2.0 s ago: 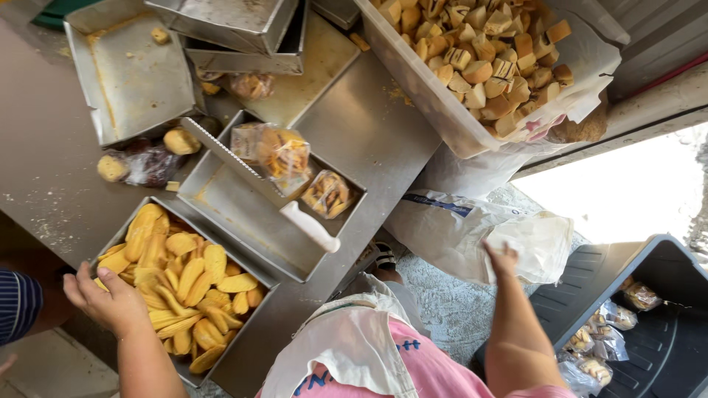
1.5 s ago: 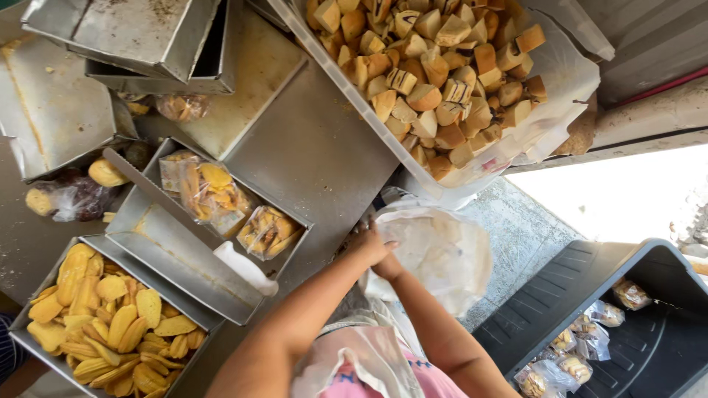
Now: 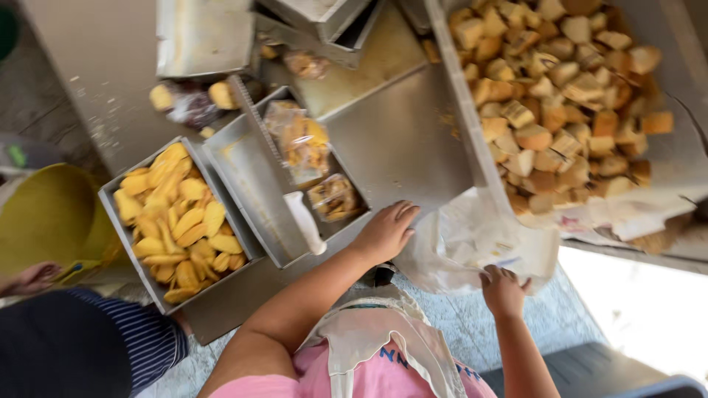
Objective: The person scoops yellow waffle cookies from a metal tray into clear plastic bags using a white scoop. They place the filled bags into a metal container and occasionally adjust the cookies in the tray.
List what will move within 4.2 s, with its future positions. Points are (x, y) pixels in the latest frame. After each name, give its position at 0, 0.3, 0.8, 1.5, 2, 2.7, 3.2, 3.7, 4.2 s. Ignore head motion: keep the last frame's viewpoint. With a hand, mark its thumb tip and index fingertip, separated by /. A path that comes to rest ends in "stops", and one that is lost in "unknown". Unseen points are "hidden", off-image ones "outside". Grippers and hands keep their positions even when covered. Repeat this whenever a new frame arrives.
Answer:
large white plastic sack: (478, 245) (461, 239) stops
clear bag of brownish cookies: (305, 63) (305, 63) (305, 63) (305, 63) (305, 52) (224, 114) (220, 220) (211, 209) (175, 203)
left hand: (411, 231)/(415, 207) (261, 207)/(254, 190) (205, 198)/(180, 179) (189, 192)/(177, 175) (326, 55)/(300, 39) (229, 118)/(230, 96) (236, 196)/(236, 191) (217, 190)/(223, 187) (179, 216)/(177, 207)
right hand: (482, 275)/(486, 268) (472, 260)/(480, 241) (322, 245)/(320, 229) (203, 233)/(197, 197) (291, 213)/(300, 182) (282, 199)/(290, 178) (226, 220)/(231, 201) (223, 192)/(220, 184) (215, 176)/(213, 167)

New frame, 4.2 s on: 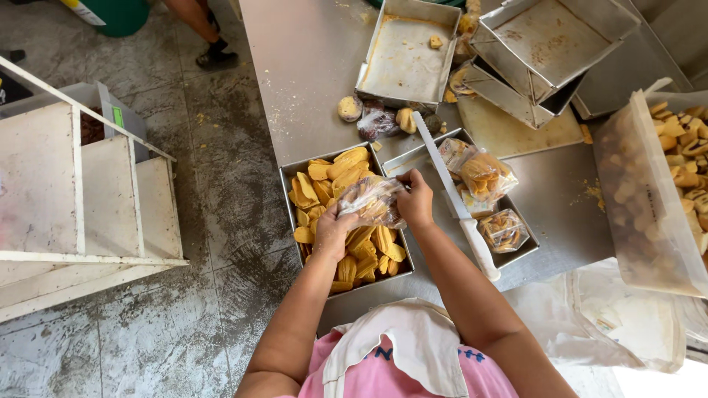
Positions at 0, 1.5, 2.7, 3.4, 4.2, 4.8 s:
clear bag of brownish cookies: (372, 201) (349, 190) (352, 200) (352, 196) (342, 187) (367, 229)
left hand: (355, 213)/(354, 205) (329, 187)/(332, 185) (333, 183)/(337, 181) (333, 188)/(335, 188) (324, 178)/(336, 177) (349, 219)/(346, 204)
right hand: (399, 188)/(401, 180) (362, 180)/(360, 174) (393, 214)/(400, 182) (377, 199)/(374, 195) (365, 190)/(371, 176) (378, 222)/(374, 208)

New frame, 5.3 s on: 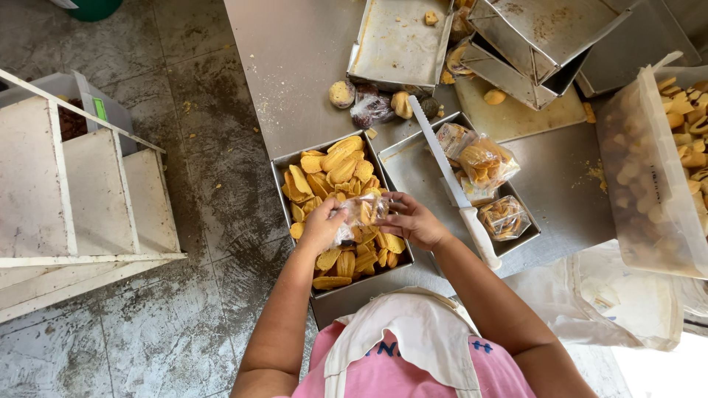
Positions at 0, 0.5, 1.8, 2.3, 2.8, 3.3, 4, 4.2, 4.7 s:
clear bag of brownish cookies: (361, 213) (337, 204) (529, 227) hidden hidden hidden hidden hidden hidden
clear bag of yellow cookies: (487, 161) (487, 161) (487, 161) (487, 161) (482, 154) (459, 138) (383, 160) (406, 171) (357, 184)
white-handled serrated knife: (454, 185) (454, 185) (454, 185) (454, 185) (454, 185) (490, 192) (415, 208) (394, 148) (459, 172)
left hand: (346, 211)/(343, 214) (323, 194)/(326, 194) (349, 203)/(340, 183) (350, 172)/(336, 157) (500, 184)/(488, 174) (453, 133)/(454, 137) (379, 163)/(383, 175) (402, 177)/(405, 188) (351, 171)/(355, 178)
right hand: (389, 217)/(382, 195) (360, 187)/(360, 182) (536, 237)/(543, 234) (669, 303)/(699, 309) (475, 241)/(487, 217) (502, 248)/(497, 232) (460, 288)/(462, 270) (427, 245)/(437, 241) (473, 240)/(489, 225)

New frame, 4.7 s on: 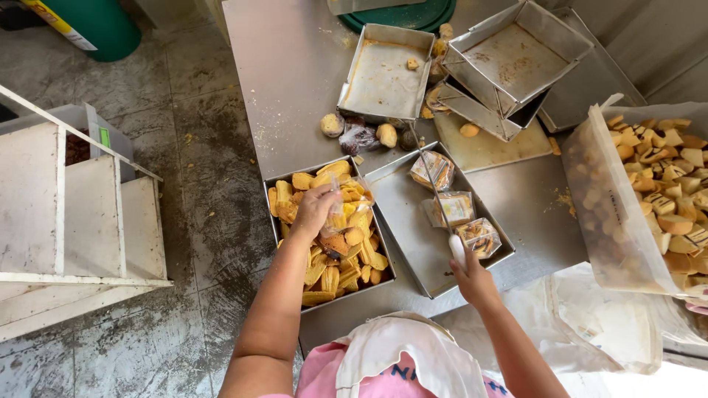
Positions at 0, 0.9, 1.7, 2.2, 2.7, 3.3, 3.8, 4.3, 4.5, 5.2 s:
clear bag of yellow cookies: (343, 207) (344, 205) (332, 192) (320, 190) (361, 157) (599, 248) hidden hidden hidden hidden
white-handled serrated knife: (438, 199) (411, 180) stops
left hand: (337, 194)/(341, 200) (308, 176)/(313, 177) (293, 166)/(298, 171) (312, 198)/(300, 188) (319, 201)/(310, 184) (310, 192)/(303, 180) (289, 190)/(279, 177) (294, 196)/(271, 179) (308, 199)/(285, 180) (312, 173)/(309, 175)
right hand: (452, 261)/(466, 248) (364, 219)/(367, 217) (332, 185)/(338, 167) (325, 189)/(329, 167) (360, 166)/(370, 148) (629, 274)/(649, 271) (592, 305)/(632, 310) (325, 208)/(325, 174) (318, 207)/(316, 178) (339, 187)/(349, 174)

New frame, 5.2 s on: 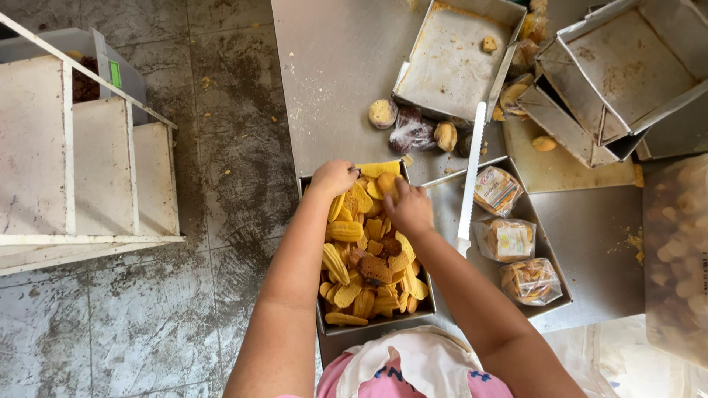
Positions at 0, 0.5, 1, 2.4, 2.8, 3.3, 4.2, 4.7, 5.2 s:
labelled clear bag of cookies: (508, 240) (508, 240) (508, 240) (508, 240) (508, 240) (528, 239) (429, 281) (446, 247) (475, 252)
white-handled serrated knife: (469, 192) (469, 192) (469, 192) (469, 192) (469, 192) (469, 192) (467, 204) (452, 247) (461, 224)
left hand: (356, 172)/(351, 170) (326, 156)/(328, 147) (318, 199)/(320, 188) (381, 209)/(382, 203) (488, 237)/(488, 241) (504, 234)/(485, 234) (419, 256)/(402, 273) (433, 220)/(420, 236) (448, 221)/(448, 238)
right hand: (388, 195)/(399, 179) (387, 197)/(390, 186) (394, 174)/(396, 163) (523, 260)/(541, 249) outside outside (450, 263)/(471, 244) (485, 349)/(496, 325) (480, 327)/(492, 309)

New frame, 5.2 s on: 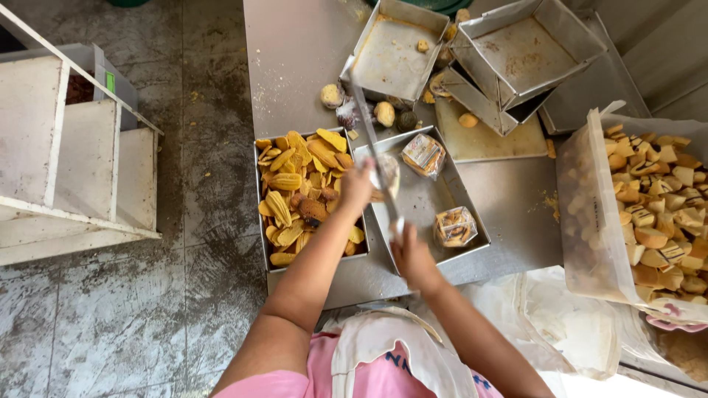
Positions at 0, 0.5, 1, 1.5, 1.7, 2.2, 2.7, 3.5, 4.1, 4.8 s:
labelled clear bag of cookies: (383, 177) (343, 181) (319, 179) (314, 166) (306, 156) (300, 167) (302, 165) (300, 151) (327, 119) (585, 264)
white-handled serrated knife: (375, 160) (393, 171) (384, 156) stops
left hand: (366, 161)/(370, 178) (335, 156)/(340, 173) (305, 144)/(314, 154) (330, 150)/(330, 159) (326, 162)/(321, 161) (277, 142)/(289, 146) (288, 151)/(297, 154) (329, 204)/(294, 169) (332, 201)/(307, 167) (327, 203)/(321, 176)
right hand: (392, 245)/(401, 229) (404, 223)/(417, 196) (358, 204)/(364, 200) (341, 190)/(358, 168) (332, 171)/(344, 164) (343, 196)/(347, 197) (329, 160)/(330, 157) (325, 140)/(325, 141) (370, 116)/(368, 116) (618, 300)/(614, 289)

